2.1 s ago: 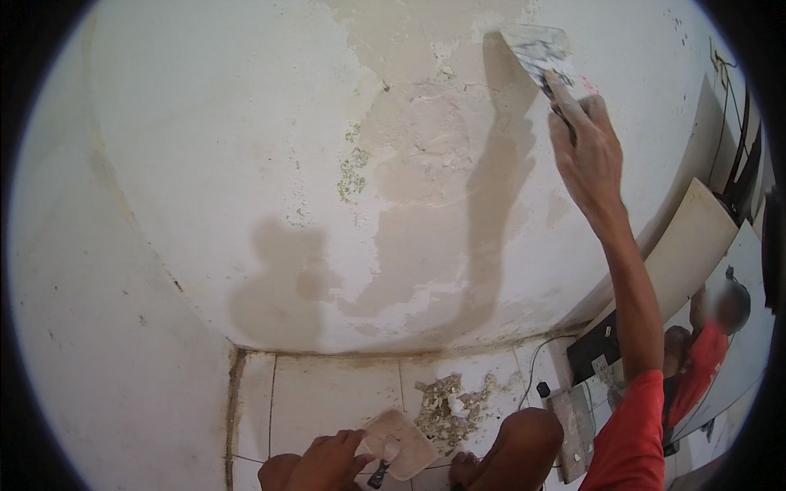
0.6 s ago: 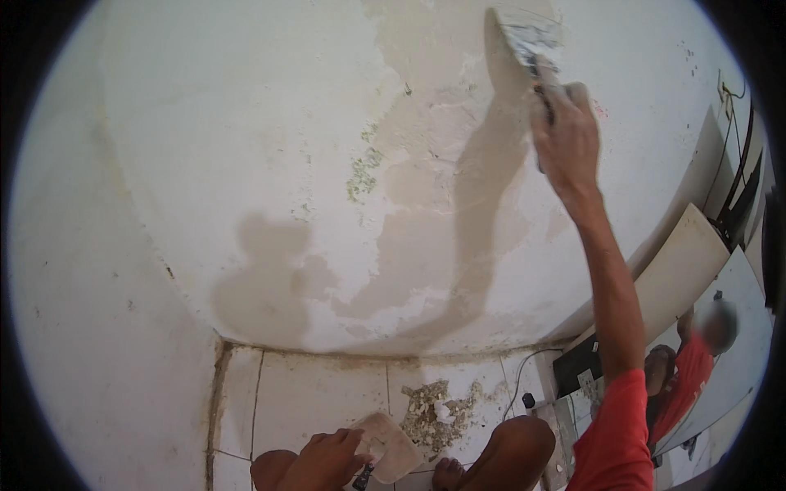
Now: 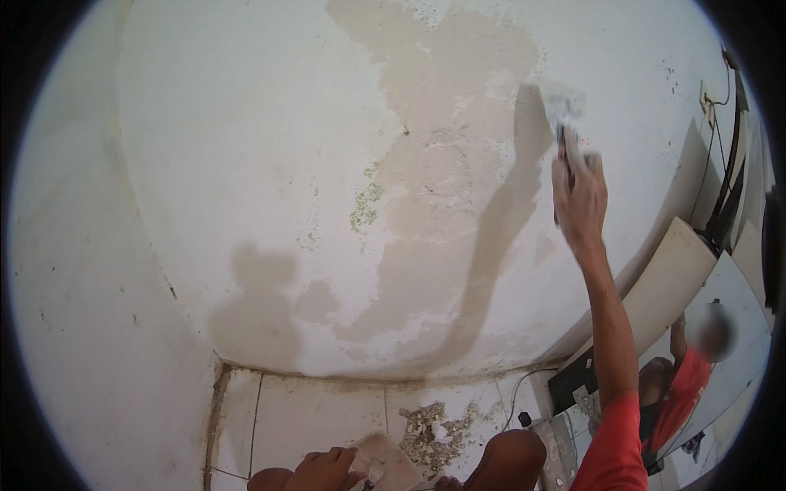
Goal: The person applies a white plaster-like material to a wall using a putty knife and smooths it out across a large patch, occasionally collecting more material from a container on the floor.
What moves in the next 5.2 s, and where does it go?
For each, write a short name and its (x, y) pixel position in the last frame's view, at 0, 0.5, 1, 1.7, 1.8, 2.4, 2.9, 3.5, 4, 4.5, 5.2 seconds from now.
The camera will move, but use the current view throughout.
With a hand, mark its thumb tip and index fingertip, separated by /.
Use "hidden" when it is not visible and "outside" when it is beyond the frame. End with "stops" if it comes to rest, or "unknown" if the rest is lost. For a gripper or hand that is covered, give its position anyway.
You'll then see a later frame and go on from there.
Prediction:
wide putty knife with black and orange handle: (565, 126) (523, 164) (502, 22) (496, 24) (484, 64) (497, 88) (526, 56) (578, 175) (547, 216) (560, 204) (559, 224)
left hand: (360, 475)/(353, 449) (362, 478)/(355, 452) (363, 473)/(356, 449) (359, 479)/(353, 453) (358, 480)/(352, 454) (356, 478)/(350, 455) (362, 479)/(353, 457) (358, 476)/(352, 453) outside/(341, 457) (337, 476)/(334, 451) outside/(331, 455)
right hand: (561, 165)/(567, 130) (533, 197)/(530, 160) (516, 53)/(512, 22) (502, 54)/(501, 23) (498, 105)/(489, 66) (501, 128)/(501, 89) (527, 84)/(531, 53) (569, 209)/(573, 172) (545, 247)/(547, 214) (555, 234)/(567, 201) (557, 251)/(568, 219)

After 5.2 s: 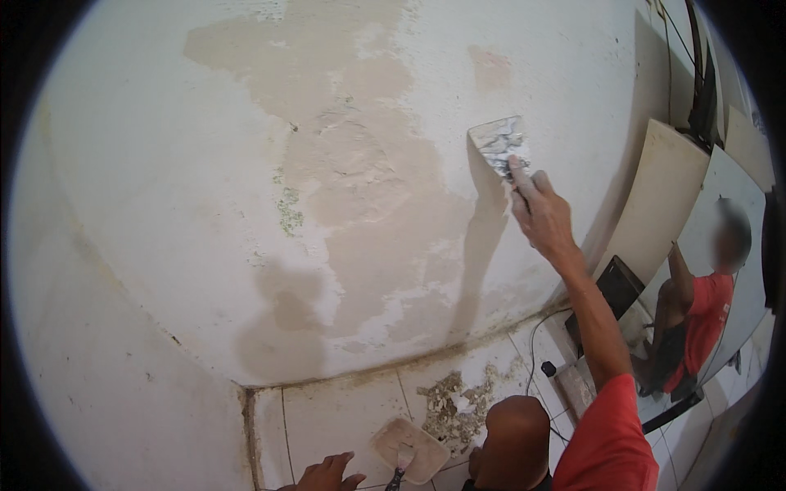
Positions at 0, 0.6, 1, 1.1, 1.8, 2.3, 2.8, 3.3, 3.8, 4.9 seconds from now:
wide putty knife with black and orange handle: (508, 161) (552, 142) (504, 166) (530, 155) (477, 377) (462, 400) (464, 409) (458, 422) stops
narrow putty knife with black handle: (400, 468) (400, 468) (400, 468) (400, 468) (403, 466) (407, 474) (397, 477) (417, 471) (408, 462) (408, 467)
left hand: (365, 488)/(346, 454) (364, 484)/(351, 453) outside/(351, 458) outside/(350, 457) (414, 476)/(394, 464) (415, 488)/(401, 481) (397, 486)/(385, 483) (414, 477)/(403, 475) (407, 468)/(396, 467) (413, 476)/(406, 475)
right hand: (516, 191)/(516, 153) (543, 168)/(546, 137) (514, 204)/(510, 163) (529, 187)/(529, 149) (486, 393)/(476, 386) (480, 409)/(469, 416) (475, 417)/(470, 421) (468, 425)/(465, 430) stops

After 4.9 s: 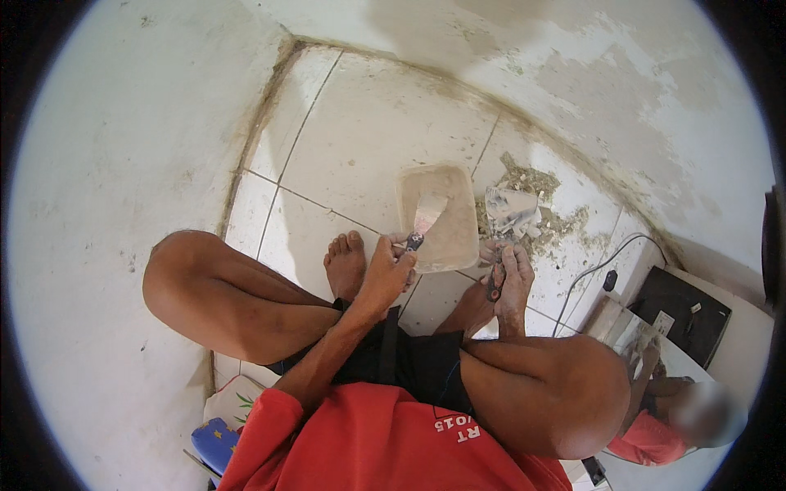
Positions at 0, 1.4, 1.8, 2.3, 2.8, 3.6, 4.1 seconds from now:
wide putty knife with black and orange handle: (507, 231) (505, 231) (499, 229) (500, 230) (510, 225) (611, 150) hidden
narrow putty knife with black handle: (418, 234) (433, 223) (408, 230) (401, 243) (402, 227) (402, 269) hidden
left hand: (415, 255)/(408, 244) (435, 251)/(428, 236) (401, 266)/(394, 247) (375, 261)/(376, 246) (372, 253)/(374, 233) (382, 237)/(370, 193) (337, 237)/(352, 184)
right hand: (509, 249)/(499, 247) (505, 248)/(495, 247) (517, 243)/(508, 251) (517, 242)/(507, 241) (529, 245)/(522, 245) (627, 208)/(608, 180) unknown

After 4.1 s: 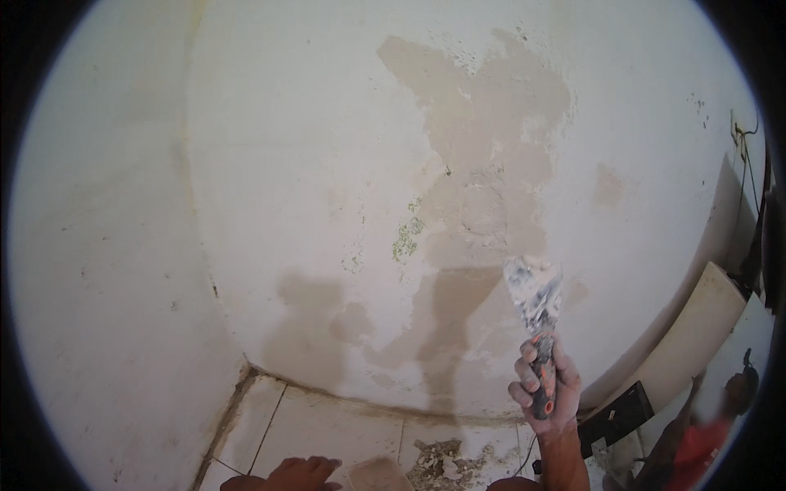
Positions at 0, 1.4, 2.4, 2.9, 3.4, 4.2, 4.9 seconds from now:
wide putty knife with black and orange handle: (540, 319) (451, 205) (416, 232) (451, 228) (485, 141) (419, 218) (528, 153)
left hand: (337, 487)/(339, 462) outside/(382, 486) outside/(380, 482) outside/(375, 482) outside/(374, 480) outside outside/(369, 477)
right hand: (562, 346)/(539, 335) (491, 196)/(463, 203) (458, 255)/(429, 234) (497, 238)/(464, 227) (539, 124)/(497, 133) (466, 218)/(433, 208) (574, 165)/(540, 154)

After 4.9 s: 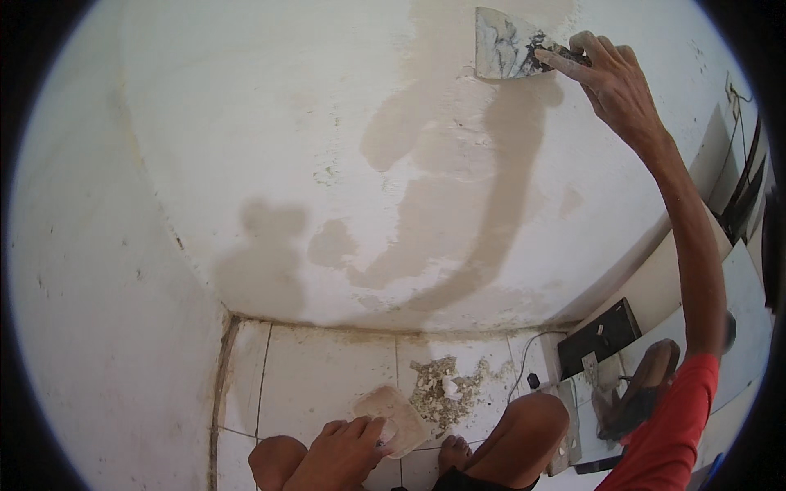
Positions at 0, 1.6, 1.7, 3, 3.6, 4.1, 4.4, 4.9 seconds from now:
wide putty knife with black and orange handle: (529, 52) (579, 131) (585, 140) (575, 1) outside (586, 22) (538, 18) outside
left hand: (384, 453)/(381, 421) (369, 449)/(364, 419) (370, 450)/(365, 418) (374, 435)/(367, 408) (374, 438)/(369, 409) (373, 436)/(367, 408) (370, 432)/(362, 404) (375, 427)/(367, 399)
right hand: (580, 71)/(544, 54) (605, 162)/(590, 134) (608, 177)/(596, 147) (611, 44)/(585, 9) (526, 13)/outside (597, 58)/(590, 24) (563, 63)/(551, 24) (599, 18)/outside

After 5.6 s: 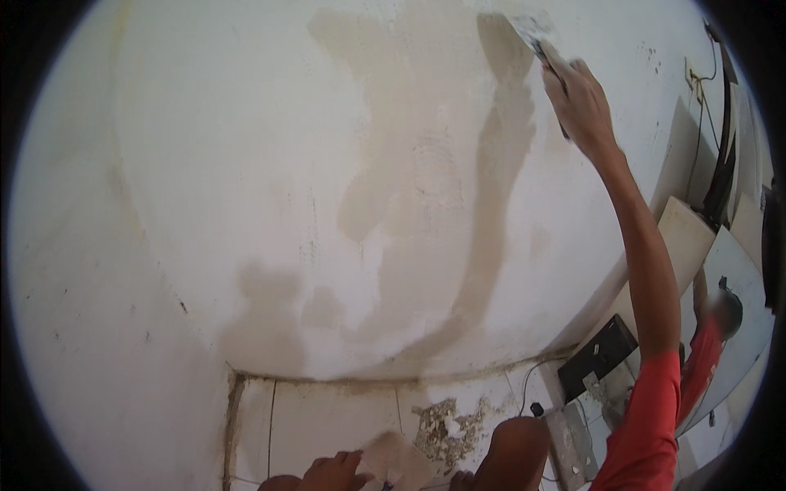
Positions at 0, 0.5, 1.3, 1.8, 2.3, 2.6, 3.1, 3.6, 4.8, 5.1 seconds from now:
wide putty knife with black and orange handle: (538, 47) (506, 326) (446, 414) (340, 204) (352, 315) (365, 199) (357, 296) (381, 206) (356, 288) (382, 206)
left hand: (367, 476)/(358, 453) (357, 482)/(344, 461) (392, 480)/(362, 480) outside outside outside outside outside outside outside
right hand: (553, 84)/(544, 53) (524, 350)/(512, 327) (457, 427)/(447, 413) (366, 240)/(349, 203) (356, 347)/(358, 310) (379, 246)/(367, 206) (355, 327)/(363, 291) (384, 247)/(387, 206) (358, 320)/(365, 280) (380, 259)/(386, 214)

